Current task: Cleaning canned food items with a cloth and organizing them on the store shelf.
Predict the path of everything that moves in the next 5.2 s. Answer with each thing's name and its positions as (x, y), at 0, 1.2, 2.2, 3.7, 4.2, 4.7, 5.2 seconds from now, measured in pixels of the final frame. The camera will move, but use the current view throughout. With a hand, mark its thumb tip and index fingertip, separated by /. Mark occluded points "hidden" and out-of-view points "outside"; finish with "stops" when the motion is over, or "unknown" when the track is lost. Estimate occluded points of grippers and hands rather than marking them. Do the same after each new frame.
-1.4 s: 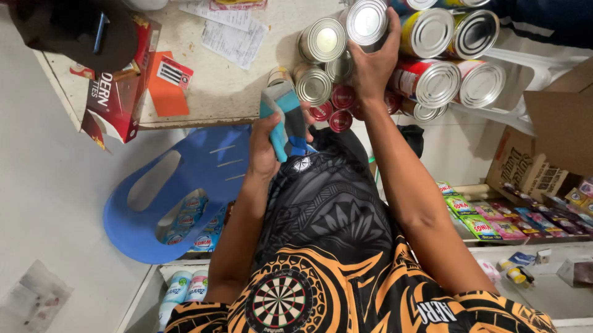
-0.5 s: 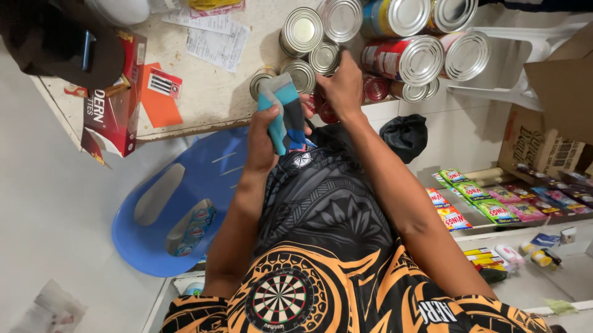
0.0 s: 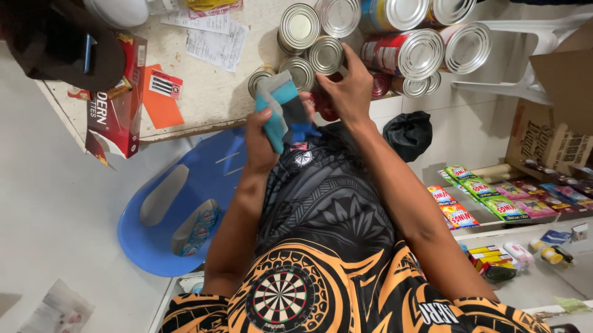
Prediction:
blue and grey cloth: (283, 111) outside outside outside outside outside outside
gold-lidded can with colorful label: (326, 56) outside outside outside outside outside outside
left hand: (269, 112)/(302, 96) outside outside outside outside outside outside
right hand: (319, 75)/(342, 45) outside outside outside outside outside outside

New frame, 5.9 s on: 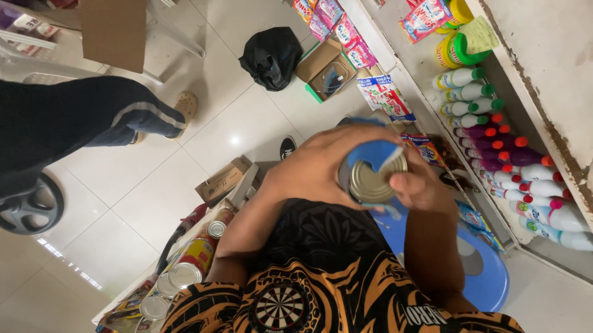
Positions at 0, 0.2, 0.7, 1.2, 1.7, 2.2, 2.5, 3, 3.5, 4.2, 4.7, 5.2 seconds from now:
blue and grey cloth: (367, 154) (368, 151) (368, 149) (363, 137) (369, 151) (350, 135) (360, 150) (359, 149) (367, 150) (370, 164) (369, 139) (385, 153)
gold-lidded can with colorful label: (376, 174) (378, 171) (377, 170) (381, 155) (381, 174) (372, 149) (375, 168) (370, 168) (370, 172) (376, 184) (387, 162) (403, 172)
left hand: (369, 209)/(389, 138) (377, 206)/(392, 135) (377, 202)/(391, 131) (387, 191)/(391, 115) (374, 211)/(392, 139) (379, 171)/(373, 109) (378, 201)/(387, 128) (370, 207)/(380, 131) (376, 208)/(391, 136) (378, 218)/(395, 148) (388, 194)/(394, 121) (393, 211)/(412, 131)
right hand: (396, 181)/(370, 145) (400, 176)/(371, 138) (396, 174)/(371, 152) (405, 163)/(381, 108) (401, 188)/(371, 110) (388, 166)/(374, 114) (386, 183)/(375, 132) (377, 182)/(363, 146) (384, 178)/(376, 159) (385, 194)/(366, 151) (399, 175)/(398, 98) (421, 185)/(399, 100)

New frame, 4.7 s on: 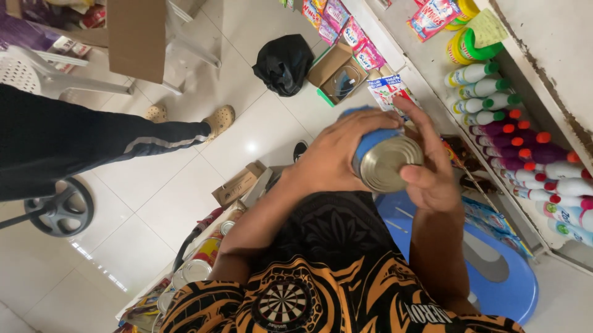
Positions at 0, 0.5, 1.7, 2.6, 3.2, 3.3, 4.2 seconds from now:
blue and grey cloth: (368, 140) (381, 152) (369, 152) stops
gold-lidded can with colorful label: (387, 162) (402, 172) (384, 174) (384, 173) stops
left hand: (388, 194)/(393, 121) (390, 210)/(409, 130) (382, 209)/(401, 133) (378, 205)/(395, 136) (383, 198)/(391, 137) (383, 198)/(390, 137) (382, 192)/(390, 135)
right hand: (400, 175)/(399, 99) (422, 184)/(400, 101) (399, 177)/(398, 106) (396, 168)/(386, 111) (396, 168)/(386, 113) (398, 168)/(386, 114) (395, 161)/(384, 113)

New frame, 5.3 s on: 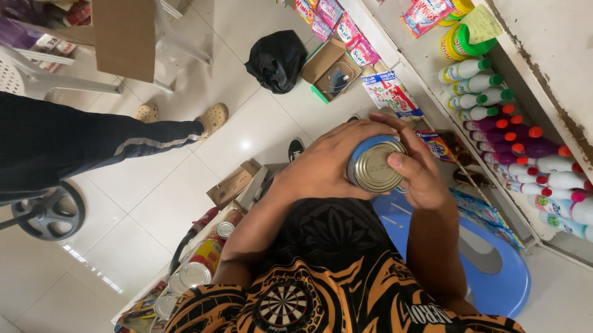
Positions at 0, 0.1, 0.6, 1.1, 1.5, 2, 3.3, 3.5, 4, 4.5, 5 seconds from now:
blue and grey cloth: (365, 146) (365, 145) (366, 147) (354, 140) (356, 139) (357, 139) (369, 209) (374, 168) (365, 193) (366, 158) (361, 145)
gold-lidded can with colorful label: (379, 166) (379, 165) (380, 167) (372, 156) (375, 155) (375, 156) (372, 226) (383, 186) (368, 212) (372, 177) (366, 165)
left hand: (379, 192)/(386, 130) (381, 192)/(387, 130) (382, 191)/(387, 131) (375, 191)/(376, 119) (385, 184)/(382, 119) (385, 186)/(384, 119) (345, 245)/(395, 206) (376, 211)/(399, 151) (353, 238)/(394, 180) (369, 200)/(389, 141) (370, 200)/(385, 133)
right hand: (392, 159)/(379, 112) (391, 159)/(377, 112) (393, 160)/(380, 114) (389, 154)/(380, 108) (390, 156)/(383, 115) (391, 155)/(383, 114) (385, 225)/(356, 142) (404, 180)/(380, 114) (388, 212)/(359, 181) (376, 189)/(361, 161) (373, 175)/(358, 156)

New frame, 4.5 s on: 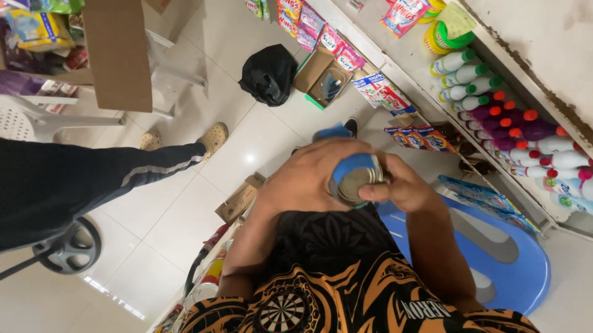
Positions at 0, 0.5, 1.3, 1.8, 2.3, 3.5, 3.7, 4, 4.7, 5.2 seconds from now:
blue and grey cloth: (347, 164) (341, 151) (343, 154) (344, 153) (347, 151) (353, 171) (353, 172) (343, 162) (347, 162) (346, 143)
gold-lidded can with colorful label: (357, 180) (351, 169) (353, 170) (355, 169) (356, 166) (360, 188) (361, 189) (354, 180) (357, 181) (363, 155)
left hand: (354, 204)/(366, 145) (356, 204)/(363, 137) (360, 197)/(362, 135) (360, 193)/(361, 135) (364, 191)/(365, 132) (365, 215)/(373, 153) (360, 223)/(372, 154) (363, 211)/(363, 138) (360, 205)/(367, 140) (378, 187)/(358, 114)
right hand: (364, 192)/(347, 166) (360, 178)/(344, 161) (362, 173)/(345, 145) (363, 170)/(352, 144) (364, 168)/(352, 145) (370, 191)/(347, 155) (375, 191)/(356, 158) (364, 187)/(351, 142) (370, 180)/(356, 156) (375, 157)/(363, 137)

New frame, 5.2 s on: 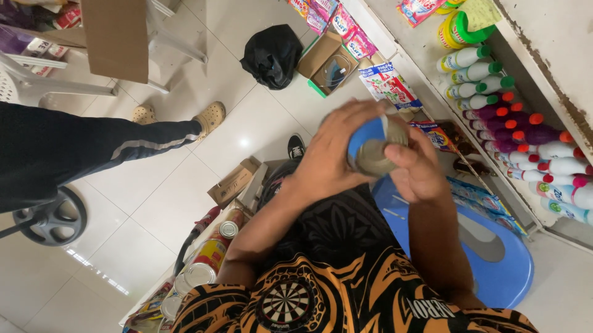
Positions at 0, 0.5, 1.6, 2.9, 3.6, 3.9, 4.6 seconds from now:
blue and grey cloth: (364, 135) (370, 141) (355, 116) (361, 153) (381, 150) (376, 151) (361, 146)
gold-lidded can with colorful label: (378, 149) (379, 158) (384, 107) (387, 163) (382, 165) (389, 168) (378, 166)
left hand: (393, 183)/(380, 105) (386, 186)/(389, 121) (388, 140)/(374, 79) (380, 197)/(391, 126) (390, 190)/(396, 123) (383, 204)/(404, 128) (376, 199)/(388, 124)
right hand: (389, 151)/(377, 131) (389, 163)/(379, 145) (411, 111)/(369, 105) (396, 169)/(386, 147) (389, 167)/(395, 98) (397, 176)/(400, 95) (385, 173)/(389, 96)

